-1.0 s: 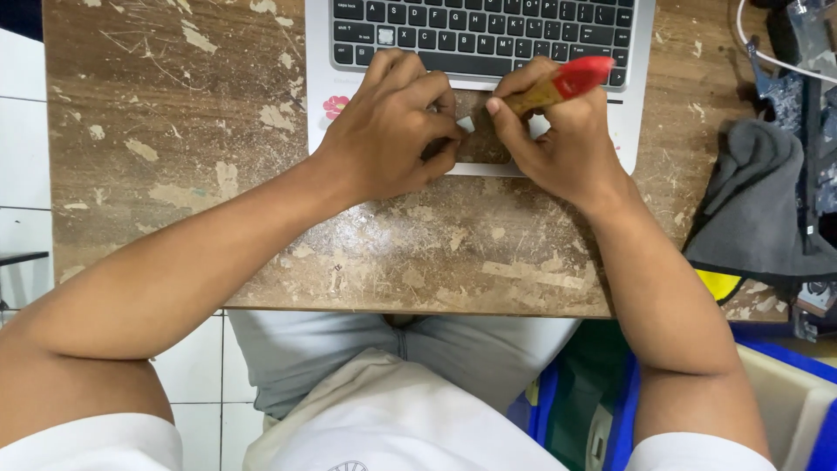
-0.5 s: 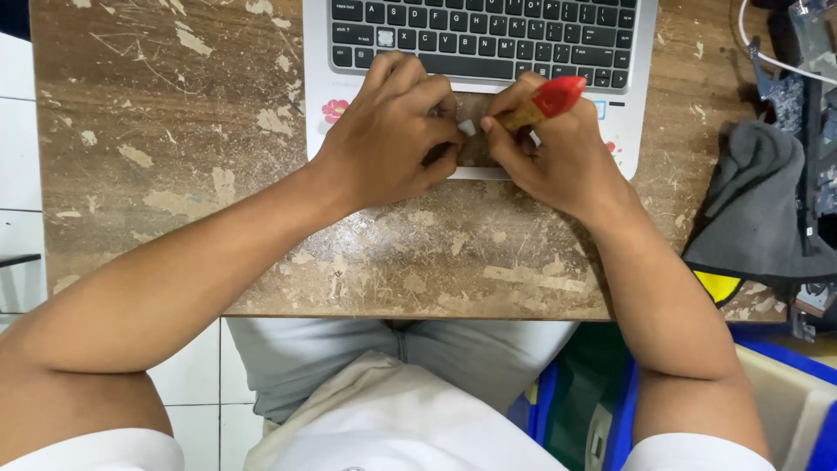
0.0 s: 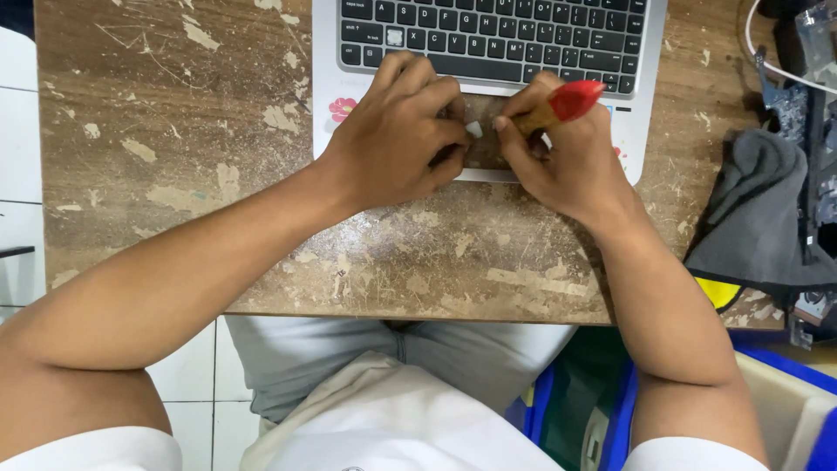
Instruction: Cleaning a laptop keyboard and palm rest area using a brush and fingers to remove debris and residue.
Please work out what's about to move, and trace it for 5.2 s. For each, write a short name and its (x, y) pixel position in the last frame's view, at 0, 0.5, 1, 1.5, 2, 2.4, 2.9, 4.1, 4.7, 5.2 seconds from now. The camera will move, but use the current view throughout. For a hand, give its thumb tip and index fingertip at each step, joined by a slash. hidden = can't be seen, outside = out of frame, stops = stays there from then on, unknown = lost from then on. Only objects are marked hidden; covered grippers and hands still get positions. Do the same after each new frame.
wooden brush with red handle tip: (549, 113) (572, 109) (562, 113) (552, 135) (542, 153) (550, 148) (538, 143) (567, 112) (600, 117) (583, 119)
small pale plastic key part: (473, 130) (473, 134) (474, 126) (475, 120) (476, 125) (477, 125) (474, 123) (485, 112) (488, 114) (478, 130)
left hand: (469, 152)/(457, 147) (473, 137)/(466, 127) (474, 128)/(465, 111) (473, 122)/(464, 116) (462, 119)/(463, 120) (474, 124)/(466, 118) (461, 122)/(463, 119) (478, 130)/(465, 127) (475, 130)/(468, 124) (469, 136)/(482, 111)
right hand: (498, 122)/(507, 126) (503, 110)/(508, 104) (492, 122)/(499, 107) (491, 132)/(494, 107) (481, 156)/(488, 128) (484, 138)/(500, 110) (476, 146)/(489, 120) (503, 122)/(506, 100) (520, 114)/(535, 92) (508, 126)/(523, 111)

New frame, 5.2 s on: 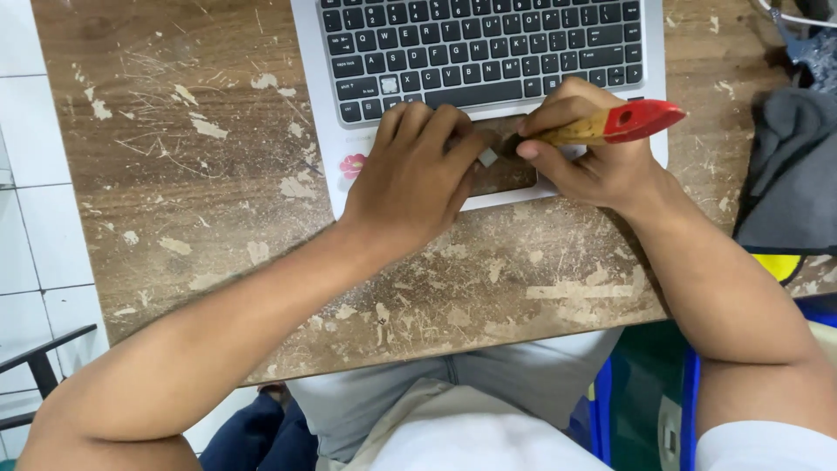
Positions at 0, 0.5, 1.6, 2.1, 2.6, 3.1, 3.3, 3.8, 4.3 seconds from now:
wooden brush with red handle tip: (595, 127) (564, 139) (563, 142) (543, 154) (558, 147) (545, 154) (564, 148) (548, 151) (623, 99)
left hand: (480, 164)/(488, 138) (483, 167)/(478, 155) (487, 176)/(471, 156) (485, 166)/(479, 156) (489, 173)/(480, 161) (491, 180)/(481, 163) (490, 176)/(481, 158) (492, 170)/(483, 159) (482, 175)/(496, 147)
right hand: (518, 148)/(530, 130) (497, 171)/(506, 148) (502, 164)/(512, 142) (493, 178)/(499, 156) (503, 162)/(512, 136) (499, 170)/(502, 157) (507, 159)/(517, 132) (496, 163)/(505, 133) (552, 118)/(555, 116)

